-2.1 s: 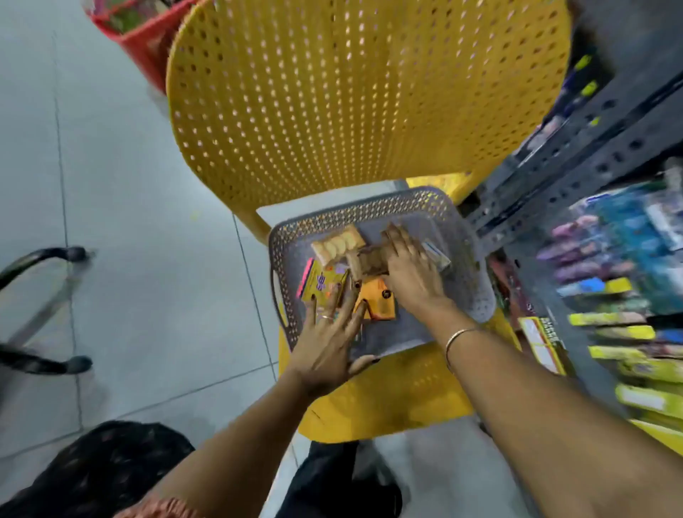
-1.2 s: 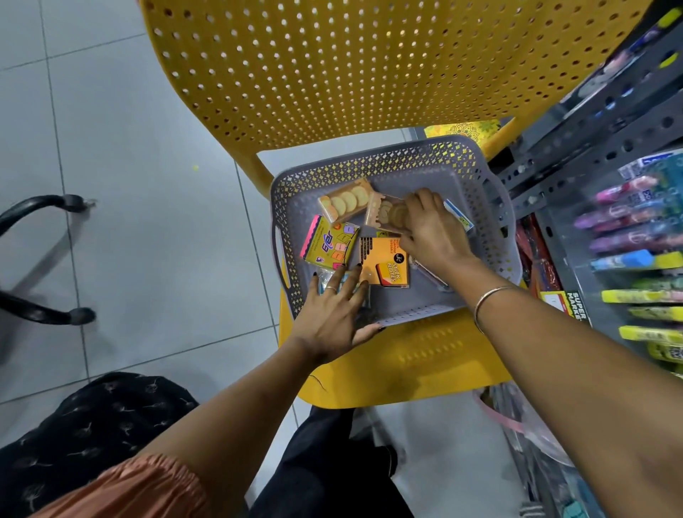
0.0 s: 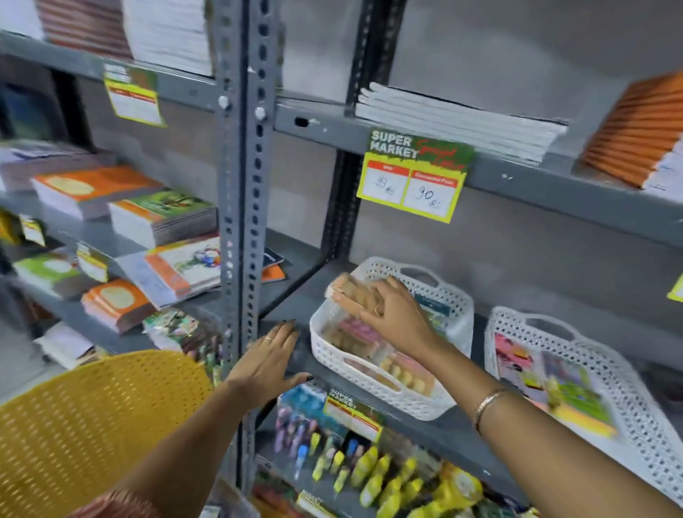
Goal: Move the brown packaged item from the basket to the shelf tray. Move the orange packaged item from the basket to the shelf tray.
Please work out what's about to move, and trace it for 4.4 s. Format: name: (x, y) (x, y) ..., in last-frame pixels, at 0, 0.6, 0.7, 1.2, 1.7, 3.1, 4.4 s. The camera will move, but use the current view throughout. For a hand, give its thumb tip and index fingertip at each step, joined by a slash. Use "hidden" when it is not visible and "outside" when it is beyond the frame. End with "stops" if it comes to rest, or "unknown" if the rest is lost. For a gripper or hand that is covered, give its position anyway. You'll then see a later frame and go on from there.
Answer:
brown biscuit-shaped eraser pack: (356, 295) (346, 334) (346, 334) (350, 334) stops
orange sticky note pack: outside outside outside outside outside outside (197, 423)
left hand: (312, 371)/(298, 324) (314, 377)/(302, 343) (315, 374)/(302, 343) (316, 373)/(305, 335) (234, 438)/(221, 404) outside outside/(181, 490)
right hand: (354, 311)/(366, 294) (342, 350)/(351, 315) (341, 355)/(350, 315) (342, 354)/(356, 317) (244, 358)/(246, 335) outside (202, 442)/(214, 376)

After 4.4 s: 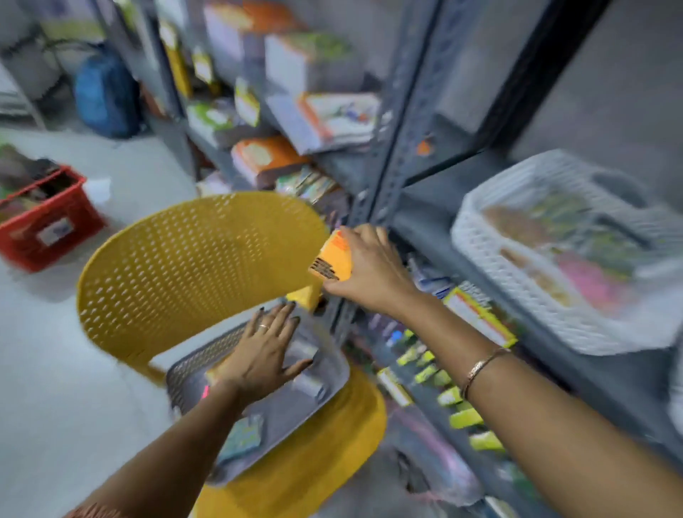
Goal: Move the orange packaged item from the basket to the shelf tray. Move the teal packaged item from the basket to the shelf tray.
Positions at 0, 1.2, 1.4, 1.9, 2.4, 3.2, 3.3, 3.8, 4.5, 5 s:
orange sticky note pack: (334, 257) outside outside outside outside stops
teal eraser pack: (241, 438) (241, 438) (241, 438) (241, 438) (241, 438) (241, 438) (241, 438) (241, 438) (274, 372) (389, 212)
left hand: (323, 347)/(301, 316) outside outside outside outside (235, 402)/(213, 383) (228, 422)/(208, 401) (228, 451)/(213, 428) (241, 429)/(224, 405) (364, 279)/(351, 249)
right hand: (333, 278)/(351, 223) outside outside outside outside (280, 375)/(275, 358) (265, 403)/(263, 384) (252, 427)/(243, 408) (283, 387)/(285, 360) (404, 233)/(405, 218)

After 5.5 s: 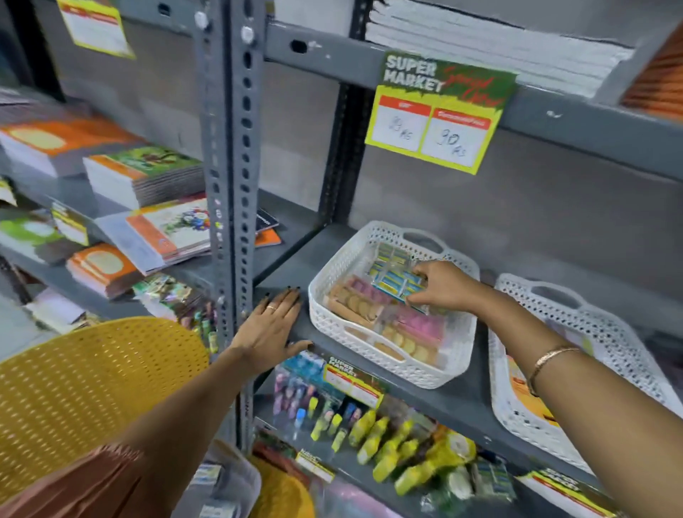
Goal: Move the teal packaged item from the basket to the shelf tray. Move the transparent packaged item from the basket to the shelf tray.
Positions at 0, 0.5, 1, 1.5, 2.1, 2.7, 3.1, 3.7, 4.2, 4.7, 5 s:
teal eraser pack: (398, 283) (427, 292) stops
small clear box with blue label: (218, 511) (218, 511) (218, 511) (218, 511) (218, 511) (206, 512) (198, 513) (249, 321) (610, 286) outside outside
left hand: (312, 341)/(294, 304) (312, 340)/(297, 305) (314, 335)/(296, 303) (313, 339)/(298, 301) (183, 489)/(169, 475) outside outside (219, 398)/(198, 364) (539, 334)/(499, 275) outside outside
right hand: (406, 299)/(409, 286) (432, 309)/(436, 299) (429, 309)/(431, 303) (411, 282)/(415, 264) (217, 415)/(217, 410) outside/(199, 497) (207, 511)/(203, 481) (263, 327)/(264, 290) (576, 298)/(580, 269) outside outside

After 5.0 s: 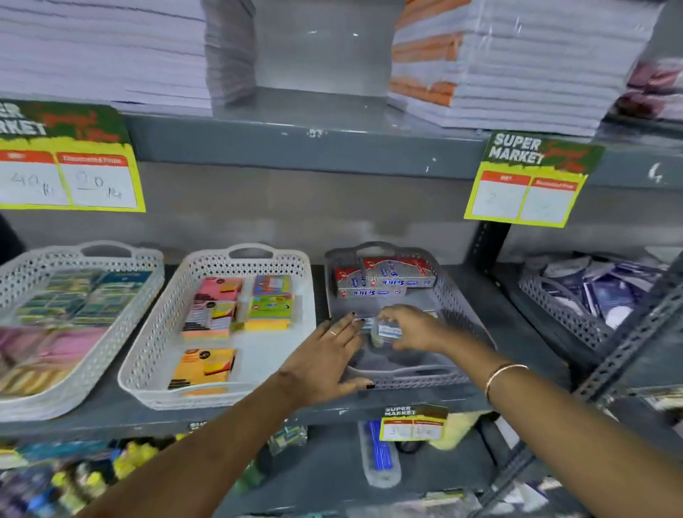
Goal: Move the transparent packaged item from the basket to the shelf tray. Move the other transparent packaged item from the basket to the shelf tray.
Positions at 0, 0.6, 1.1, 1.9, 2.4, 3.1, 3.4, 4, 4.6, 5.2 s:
small clear box with blue label: (387, 331) (380, 352) stops
left hand: (373, 378)/(366, 326) (365, 370)/(366, 339) (367, 371)/(365, 342) (343, 361)/(332, 320) outside outside outside outside outside outside
right hand: (392, 346)/(381, 320) (393, 361)/(378, 339) (391, 364)/(375, 338) (368, 321)/(364, 298) outside outside outside outside outside outside

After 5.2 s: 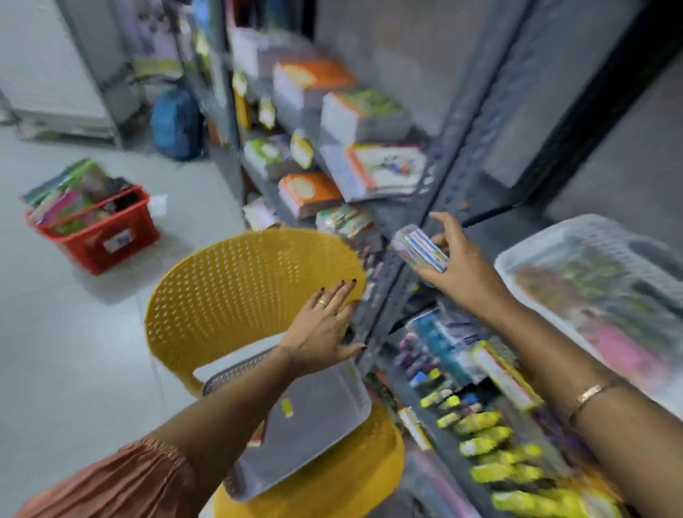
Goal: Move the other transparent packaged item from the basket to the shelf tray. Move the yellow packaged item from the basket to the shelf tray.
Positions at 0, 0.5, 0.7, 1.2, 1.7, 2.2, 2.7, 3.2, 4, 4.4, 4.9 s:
small clear box with blue label: (420, 249) outside outside outside outside outside outside hidden hidden hidden hidden
yellow biscuit-shaped eraser pack: (255, 386) (255, 386) (255, 386) (255, 386) (255, 386) (255, 386) (255, 386) (255, 386) (255, 386) (250, 392) (270, 381)
left hand: (366, 345)/(353, 303) outside outside outside outside outside outside (613, 434)/(577, 362) (265, 465)/(250, 441) (255, 485)/(247, 462) (252, 487)/(243, 468)
right hand: (415, 266)/(428, 218) outside outside outside outside outside outside outside (290, 386)/(278, 370) (259, 392)/(249, 377) (275, 390)/(273, 366)

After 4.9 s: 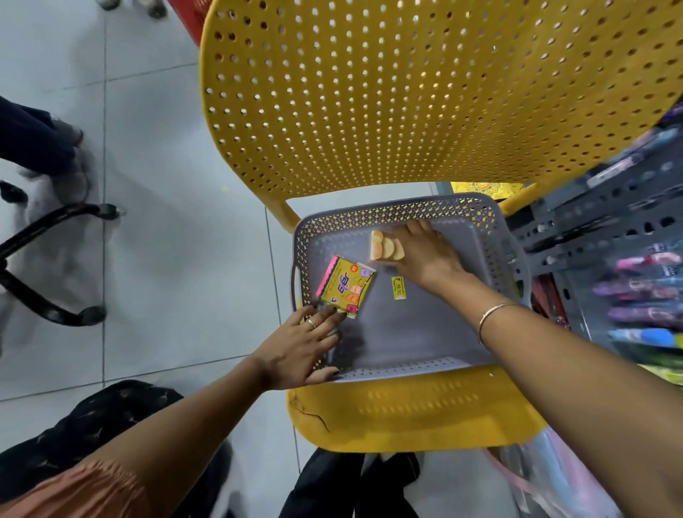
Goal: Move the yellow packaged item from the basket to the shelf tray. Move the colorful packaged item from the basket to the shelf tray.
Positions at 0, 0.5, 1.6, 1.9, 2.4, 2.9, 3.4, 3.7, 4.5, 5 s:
yellow biscuit-shaped eraser pack: (390, 247) (593, 136) hidden hidden hidden hidden hidden hidden hidden hidden
colorful yellow and pink sticky note pack: (346, 285) (346, 285) (346, 285) (346, 285) (346, 285) (346, 285) (346, 285) (343, 288) (365, 286) (388, 263)
left hand: (338, 365)/(331, 334) (428, 346)/(410, 289) outside outside outside outside (349, 299)/(337, 260) (320, 300)/(312, 259) (315, 303)/(320, 266) (336, 289)/(328, 254)
right hand: (392, 261)/(397, 226) (553, 193)/(587, 127) unknown

